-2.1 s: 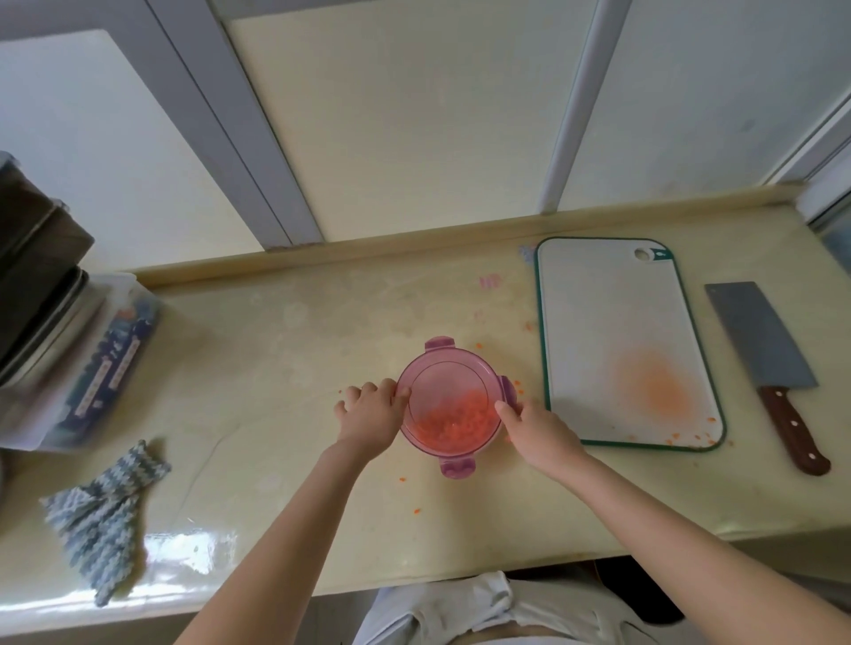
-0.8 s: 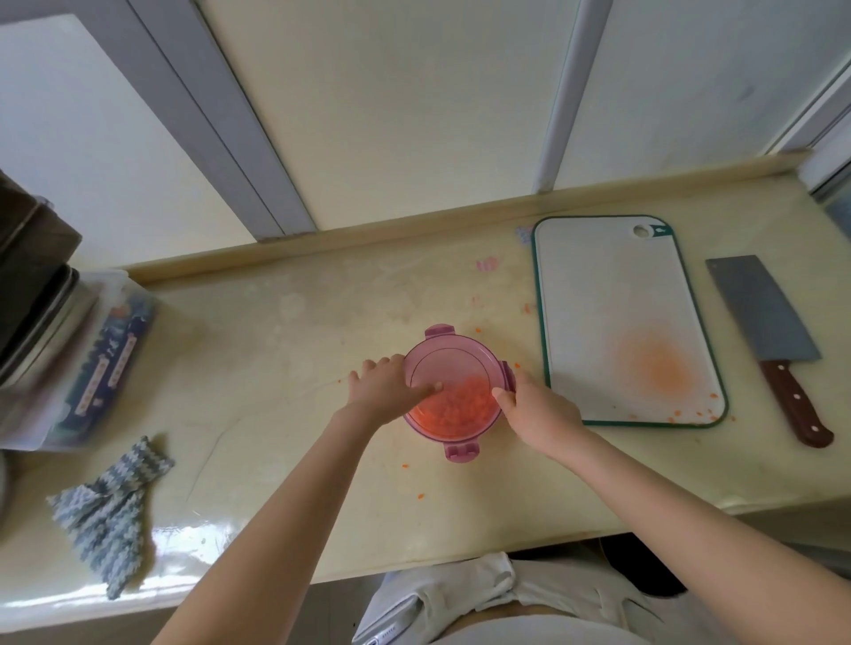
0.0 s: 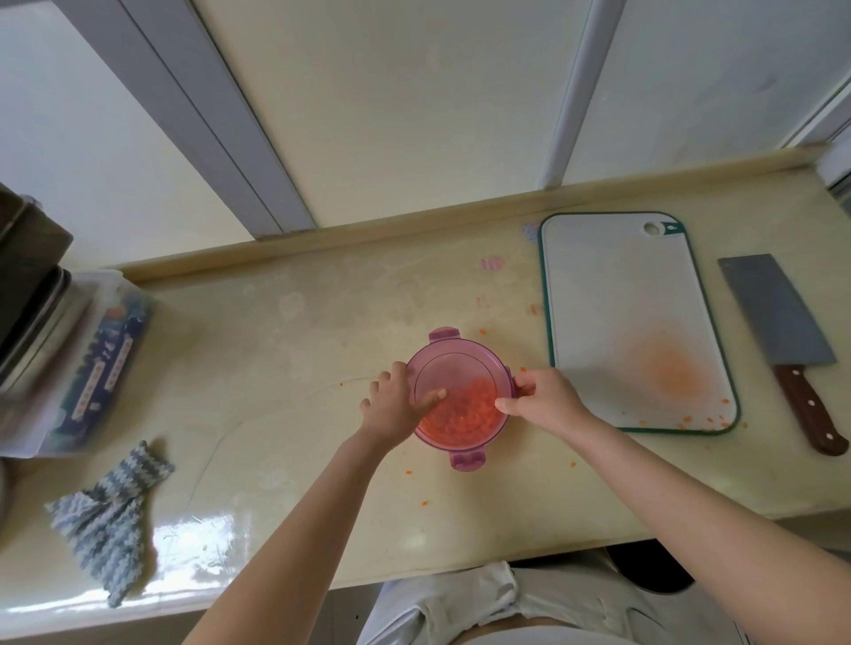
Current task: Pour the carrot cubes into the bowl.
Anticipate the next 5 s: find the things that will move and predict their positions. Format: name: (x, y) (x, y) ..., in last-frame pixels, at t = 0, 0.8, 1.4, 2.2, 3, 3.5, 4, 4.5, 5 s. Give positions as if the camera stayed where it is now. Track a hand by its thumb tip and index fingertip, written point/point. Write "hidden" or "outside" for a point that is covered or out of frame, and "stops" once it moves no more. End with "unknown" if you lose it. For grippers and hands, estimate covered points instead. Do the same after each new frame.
pink lidded container of diced carrot: (457, 396) (452, 395) (452, 396) (450, 395) (445, 392) (403, 293) (404, 278) stops
bunch of carrot scraps: hidden hidden hidden hidden (501, 399) (501, 399) (501, 399) (501, 399) (508, 418)
left hand: (445, 388)/(410, 373) (449, 414)/(406, 344) (450, 414)/(413, 350) (448, 380)/(435, 326) (421, 355)/(419, 341) (363, 308)/(354, 306) (337, 395)/(316, 378) (437, 389)/(426, 360) (487, 409)/(486, 378)
right hand: (492, 401)/(497, 394) (457, 453)/(504, 356) (458, 446)/(497, 359) (459, 451)/(498, 354) (523, 358)/(537, 316) (475, 358)/(482, 335) (486, 373)/(491, 343) (505, 332)/(515, 303) (506, 437)/(482, 412)

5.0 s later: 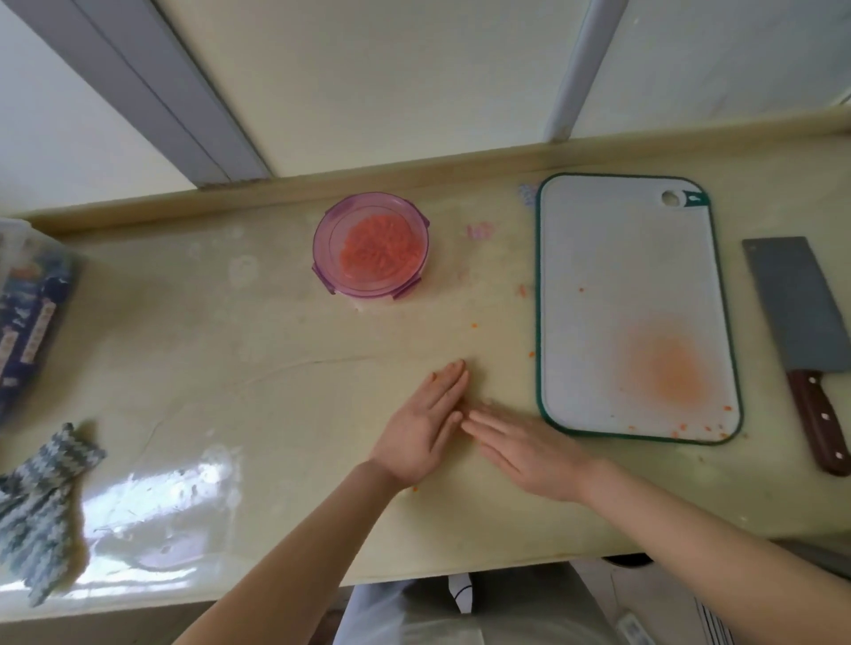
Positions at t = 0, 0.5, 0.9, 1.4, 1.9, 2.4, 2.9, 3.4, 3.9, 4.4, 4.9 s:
white cutting board with green rim: (634, 306) (634, 306) (634, 306) (634, 306) (634, 306) (645, 294) (663, 286) stops
bunch of carrot scraps: (479, 435) (487, 435) (606, 460) stops
left hand: (461, 408)/(463, 369) (522, 387)/(525, 350) (511, 356)/(505, 335) (514, 404)/(526, 372) (531, 430)/(536, 398) (548, 364)/(534, 347) (588, 450)/(588, 403) (599, 389)/(601, 363) (607, 388)/(617, 366) (610, 385)/(616, 368) (638, 425)/(654, 399)
right hand: (478, 444)/(455, 407) (575, 310)/(586, 276) (573, 394)/(561, 363) (597, 416)/(603, 374) (585, 448)/(585, 406) (637, 436)/(653, 427) (707, 429)/(747, 405) (655, 436)/(677, 395) (690, 421)/(717, 386) (656, 415)/(663, 380) (706, 425)/(710, 401)

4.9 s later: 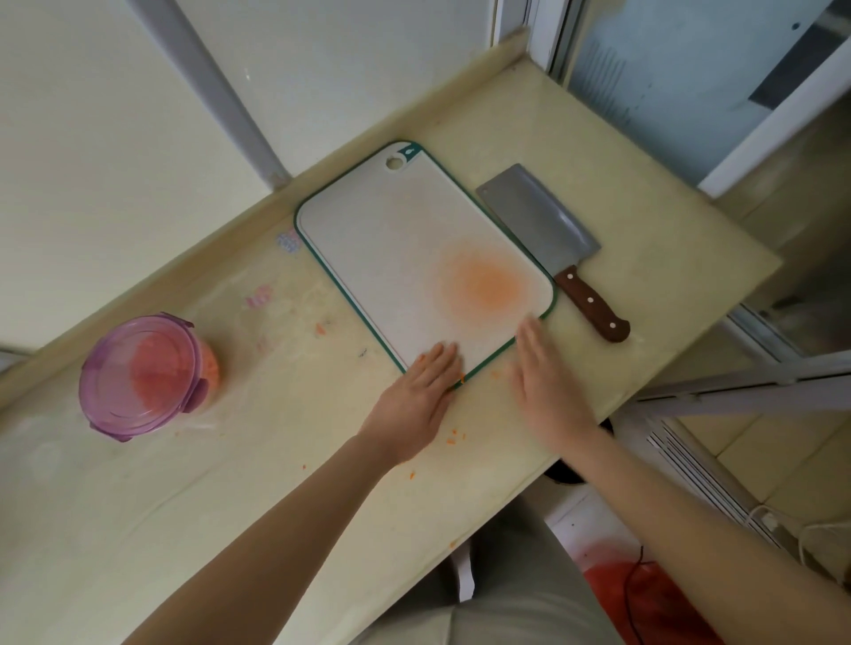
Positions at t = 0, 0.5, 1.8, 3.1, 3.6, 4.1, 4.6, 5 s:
bunch of carrot scraps: (451, 438) (451, 436) (396, 448) hidden (339, 515) (356, 520) stops
left hand: (453, 395)/(463, 363) (448, 406)/(457, 365) (385, 423)/(382, 381) (318, 532)/(309, 493) (319, 526)/(304, 495) (294, 533)/(269, 512) (224, 472)/(194, 454) (226, 448)/(202, 428)
right hand: (499, 365)/(508, 337) (475, 389)/(504, 361) (427, 432)/(465, 396) (329, 546)/(324, 498) (366, 542)/(361, 502) (336, 508)/(334, 453) (322, 418)/(307, 374) (321, 424)/(310, 371)

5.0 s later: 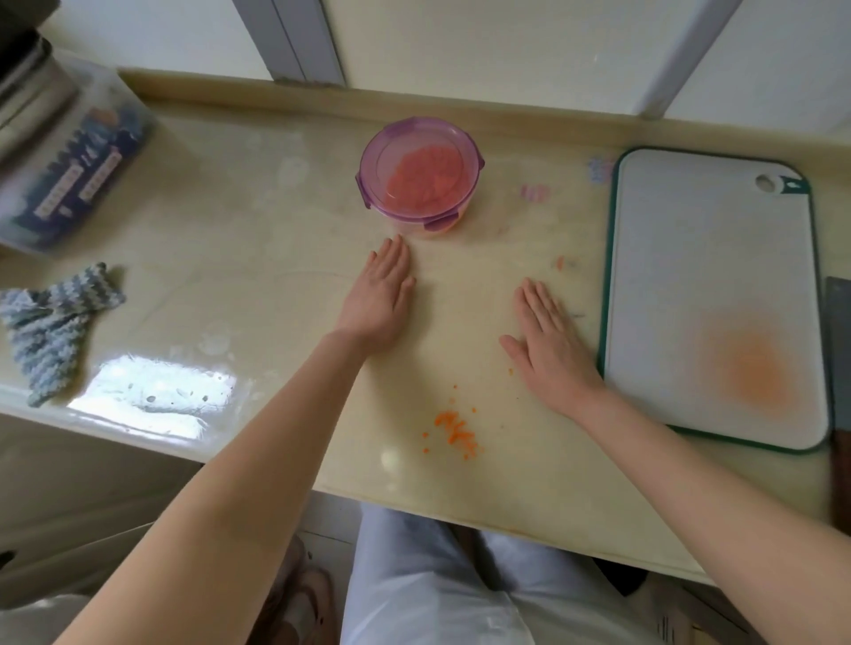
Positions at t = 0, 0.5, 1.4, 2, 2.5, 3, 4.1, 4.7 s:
bunch of carrot scraps: (456, 431) (456, 431) (473, 446) (454, 441) (443, 442) (459, 441) (471, 463) (435, 468)
left hand: (414, 281)/(405, 250) (417, 292)/(411, 257) (484, 406)/(480, 374) (448, 433)/(451, 392) (446, 457)/(441, 409) (435, 461)/(444, 418) (450, 448)/(459, 404) (417, 551)/(434, 535)
right hand: (502, 336)/(519, 287) (527, 313)/(549, 277) (479, 372)/(486, 327) (451, 440)/(461, 406) (443, 475)/(455, 411) (489, 396)/(512, 350) (509, 417)/(526, 370) (437, 464)/(433, 410)

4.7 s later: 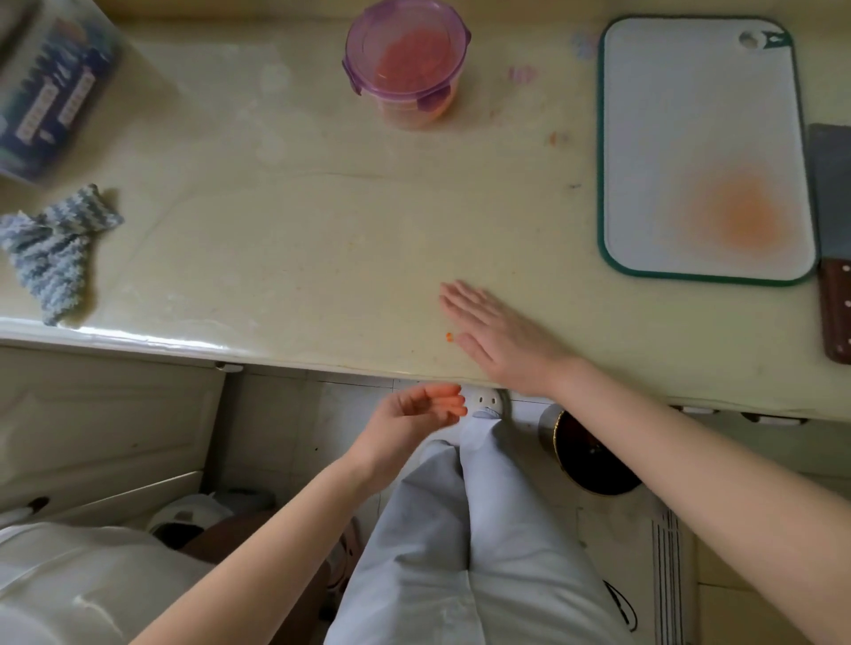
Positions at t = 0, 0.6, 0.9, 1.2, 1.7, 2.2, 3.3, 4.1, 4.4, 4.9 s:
bunch of carrot scraps: (451, 338) (463, 342) (479, 335) (463, 404) (466, 405) (451, 407) (450, 407) (429, 405) (428, 404) (420, 401)
left hand: (441, 415)/(456, 397) (473, 396)/(507, 402) (474, 396)/(506, 402) (469, 391)/(497, 396) (461, 394)/(492, 400) (455, 391)/(481, 392) (453, 396)/(487, 403) (430, 393)/(460, 396) (427, 393)/(459, 399) (412, 392)/(442, 395)
right hand: (453, 330)/(443, 289) (470, 342)/(453, 304) (490, 326)/(487, 287) (472, 402)/(450, 368) (457, 361)/(445, 330) (450, 401)/(443, 362) (531, 266)/(556, 224) (458, 348)/(475, 308) (510, 287)/(538, 248) (392, 339)/(394, 289)

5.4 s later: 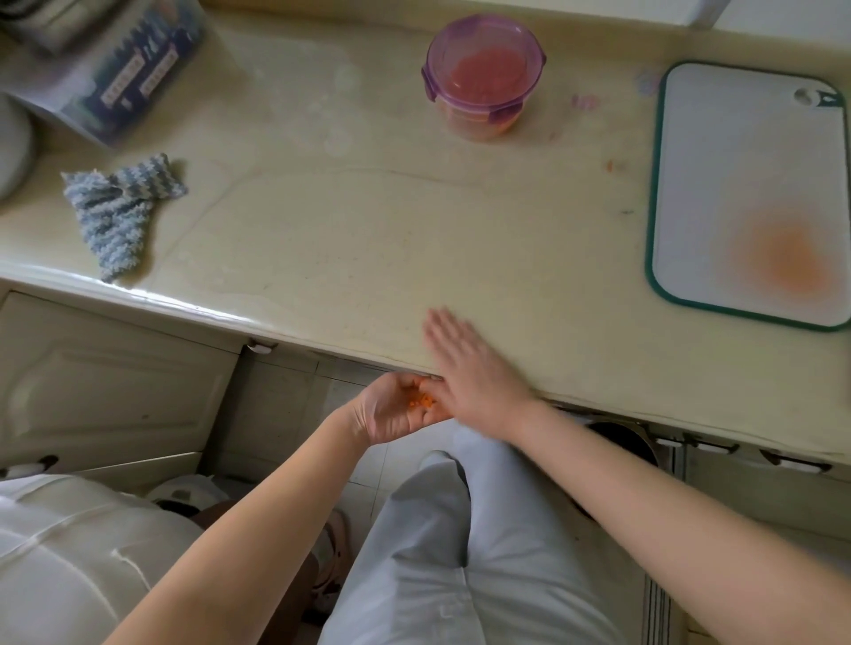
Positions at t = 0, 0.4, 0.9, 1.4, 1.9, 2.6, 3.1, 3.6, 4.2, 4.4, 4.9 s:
bunch of carrot scraps: (423, 400) (431, 397) (436, 396) (382, 389) (379, 392) (393, 386) (402, 383) (496, 399) (562, 422) (591, 429) (697, 462)
left hand: (428, 387)/(454, 392) (431, 385)/(464, 397) (434, 385)/(466, 397) (392, 374)/(420, 381) (382, 376)/(412, 382) (384, 374)/(413, 380) (397, 373)/(427, 383) (485, 395)/(520, 406) (563, 416)/(590, 423) (596, 419)/(625, 427) (711, 452)/(738, 465)
right hand: (422, 366)/(429, 316) (516, 312)/(540, 276) (458, 310)/(467, 264) (382, 373)/(363, 337) (377, 364)/(356, 341) (367, 399)/(354, 363) (410, 422)/(391, 390) (494, 447)/(480, 408) (673, 414)/(680, 369) (641, 484)/(618, 442) outside

